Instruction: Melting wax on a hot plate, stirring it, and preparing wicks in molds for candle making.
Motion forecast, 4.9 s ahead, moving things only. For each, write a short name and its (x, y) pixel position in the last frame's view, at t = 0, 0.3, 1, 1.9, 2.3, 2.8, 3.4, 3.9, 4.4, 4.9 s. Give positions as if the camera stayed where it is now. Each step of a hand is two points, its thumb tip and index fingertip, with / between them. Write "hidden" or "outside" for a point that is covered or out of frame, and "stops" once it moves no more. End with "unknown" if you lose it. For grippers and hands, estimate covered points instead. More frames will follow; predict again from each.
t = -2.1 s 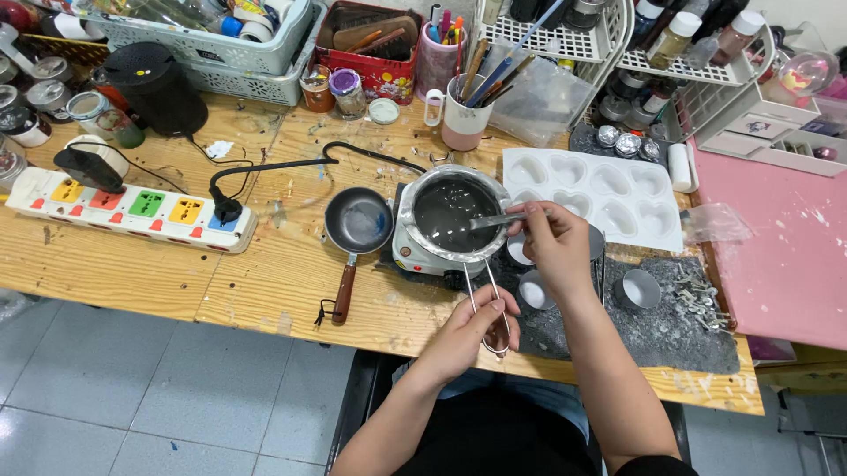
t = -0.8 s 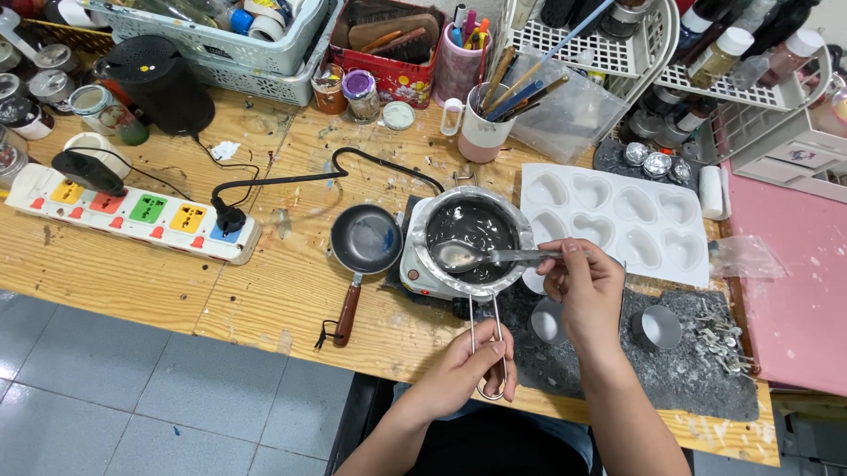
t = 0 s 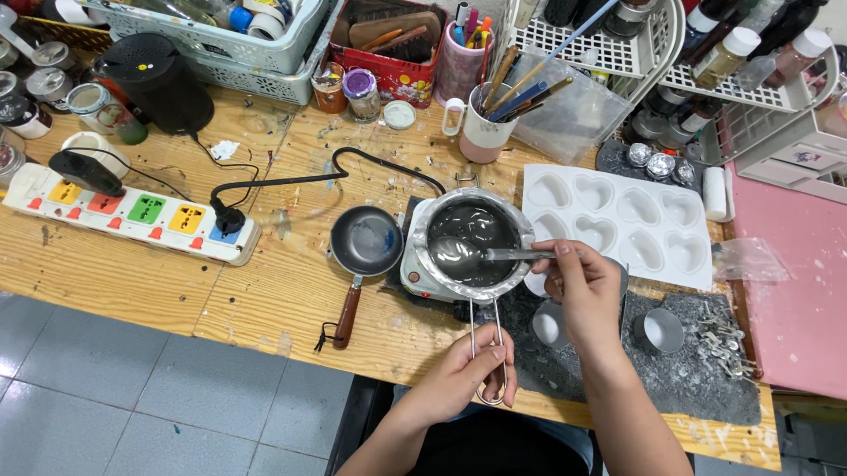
metal spoon: (500, 254) (521, 238) (500, 262) (502, 253) (504, 256) (529, 222) (513, 243) (523, 250) (524, 258) (462, 239)
left hand: (502, 347)/(507, 360) (502, 347)/(507, 360) (502, 347)/(506, 360) (501, 346)/(506, 359) (500, 346)/(504, 359) (461, 325)/(482, 350) (449, 318)/(469, 350) (429, 323)/(444, 326) (370, 237)/(374, 232) (364, 211)/(374, 206)
right hand: (562, 246)/(538, 244) (583, 243)/(566, 241) (569, 248)/(543, 255) (550, 248)/(529, 248) (584, 241)/(557, 245) (579, 243)/(573, 236) (540, 260)/(532, 249) (558, 233)/(547, 236) (529, 223)/(544, 230) (461, 217)/(475, 215)

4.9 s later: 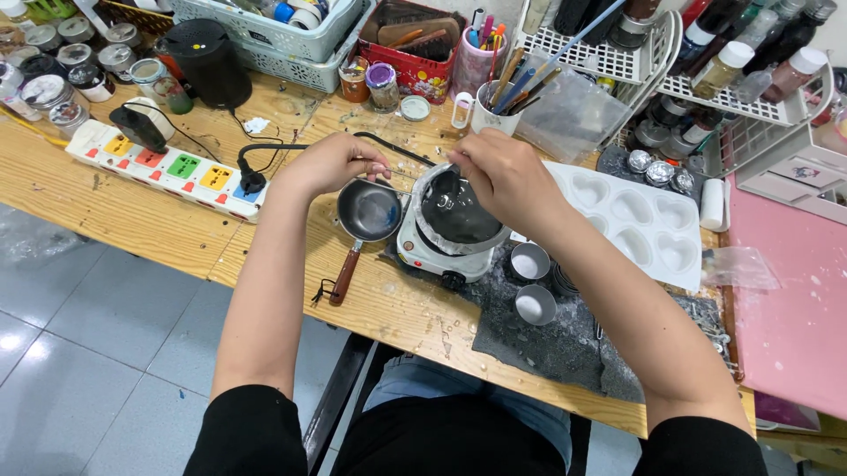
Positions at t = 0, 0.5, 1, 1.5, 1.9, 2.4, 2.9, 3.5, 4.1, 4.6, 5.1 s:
metal spoon: (453, 181) (468, 211) (500, 200) (509, 194) (503, 222) (511, 199) (500, 199) (464, 177) (433, 197) (445, 219) (473, 166)
left hand: (375, 170)/(385, 168) (380, 167)/(391, 166) (379, 188)/(383, 183) (374, 222)/(375, 217) (380, 244)/(380, 240) (400, 273)/(400, 268) (440, 277)/(474, 291) (462, 269)/(495, 293) (452, 268)/(476, 296) (443, 263)/(468, 293) (435, 259)/(454, 287)
right hand: (453, 160)/(465, 161) (488, 203)/(488, 198) (529, 189)/(516, 192) (534, 205)/(528, 200) (540, 208)/(523, 215) (567, 191)/(551, 194) (510, 166)/(526, 176) (462, 124)/(478, 134) (435, 188)/(437, 183) (479, 239)/(455, 232) (516, 183)/(496, 172)

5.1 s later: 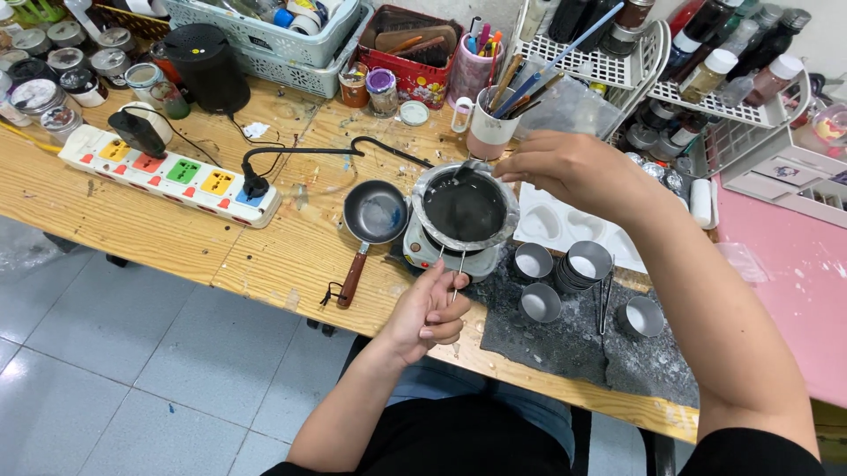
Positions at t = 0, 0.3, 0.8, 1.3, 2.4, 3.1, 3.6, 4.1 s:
metal spoon: (478, 168) (498, 196) (516, 191) (487, 225) (512, 199) (526, 225) (509, 202) (504, 221)
left hand: (439, 260)/(459, 287) (440, 262)/(462, 287) (440, 262)/(461, 291) (452, 267)/(476, 291) (510, 266)/(544, 275) stops
right hand: (519, 184)/(500, 173) (532, 194)/(519, 183) (547, 195)/(546, 192) (512, 222)/(508, 217) (539, 198)/(540, 196) (552, 238)/(550, 231) (530, 220)/(529, 206) (524, 200)/(521, 205)

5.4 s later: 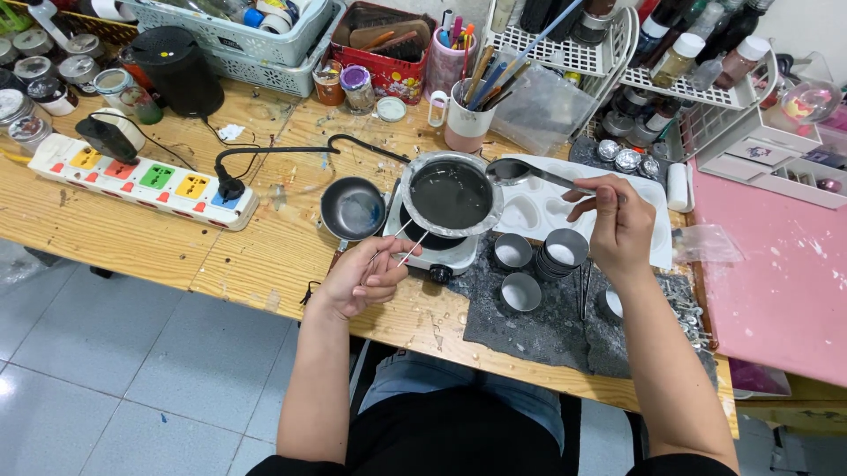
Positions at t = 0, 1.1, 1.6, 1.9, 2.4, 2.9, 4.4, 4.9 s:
metal spoon: (545, 176) (548, 188) (529, 207) (498, 222) (544, 200) (537, 206) (522, 142) (526, 164)
left hand: (390, 237)/(416, 253) (397, 239)/(423, 254) (401, 241)/(428, 255) (411, 245)/(439, 258) (421, 251)/(449, 263) (425, 253)/(455, 264) (416, 251)/(445, 263) (412, 248)/(439, 260)
right hand: (603, 186)/(581, 185) (598, 211)/(581, 203) (562, 244)/(555, 236) (523, 264)/(521, 255) (568, 236)/(560, 226) (561, 252)/(556, 241) (574, 141)/(557, 144) (570, 182)/(557, 178)

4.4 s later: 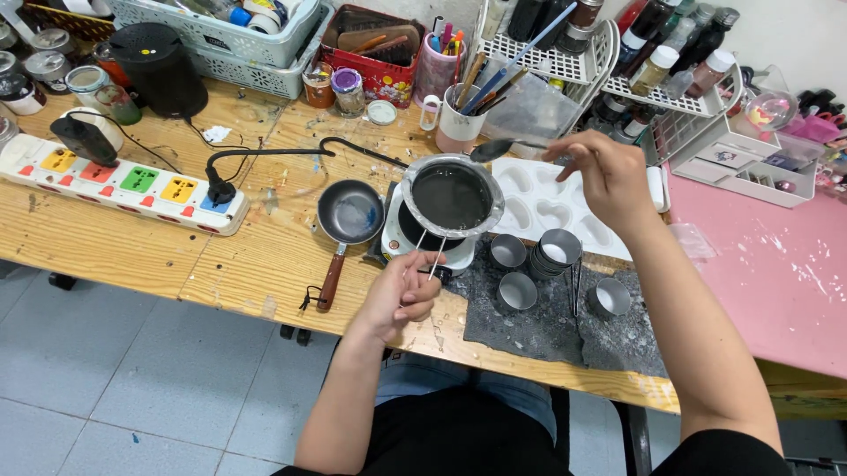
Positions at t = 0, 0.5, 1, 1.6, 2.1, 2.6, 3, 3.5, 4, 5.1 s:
metal spoon: (520, 144) (526, 165) (505, 204) (493, 191) (514, 164) (517, 169) (455, 173) (447, 171) (444, 167) (490, 180)
left hand: (415, 251)/(444, 263) (412, 248)/(438, 260) (416, 248)/(443, 259) (414, 248)/(442, 262) (415, 249)/(441, 263) (430, 252)/(460, 263) (437, 260)/(463, 268) (432, 259)/(462, 268) (432, 258)/(460, 268) (420, 248)/(447, 257)
right hand: (571, 143)/(554, 146) (568, 182)/(555, 178) (541, 221)/(537, 215) (526, 199)/(513, 188) (560, 169)/(547, 169) (544, 165)/(537, 168) (463, 142)/(465, 148) (468, 150)/(464, 154) (476, 165)/(469, 166) (506, 155)/(504, 163)

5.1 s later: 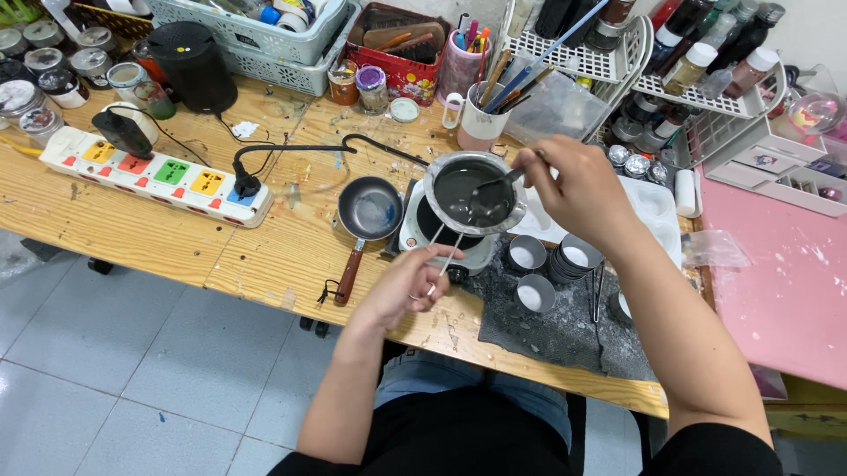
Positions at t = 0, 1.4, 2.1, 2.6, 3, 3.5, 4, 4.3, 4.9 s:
steel melting pot with wire handle: (474, 194) (460, 203) stops
metal spoon: (506, 181) (458, 166) (510, 187) (510, 176) (493, 207) (500, 183) (499, 207) (505, 185) (498, 210)
left hand: (434, 248)/(461, 258) (369, 193)/(384, 190) (376, 210)/(387, 201) (432, 283)/(445, 274) (475, 289)/(488, 275) (503, 278)/(524, 283) (531, 301)/(549, 287) (516, 271)/(538, 277) (542, 254)/(559, 271)
right hand: (523, 156)/(520, 164) (461, 150)/(464, 151) (526, 158)/(520, 165) (537, 164)/(528, 167) (526, 186)/(508, 195) (524, 192)/(516, 185) (550, 193)/(535, 195) (535, 200)/(527, 189) (547, 183)/(528, 194)

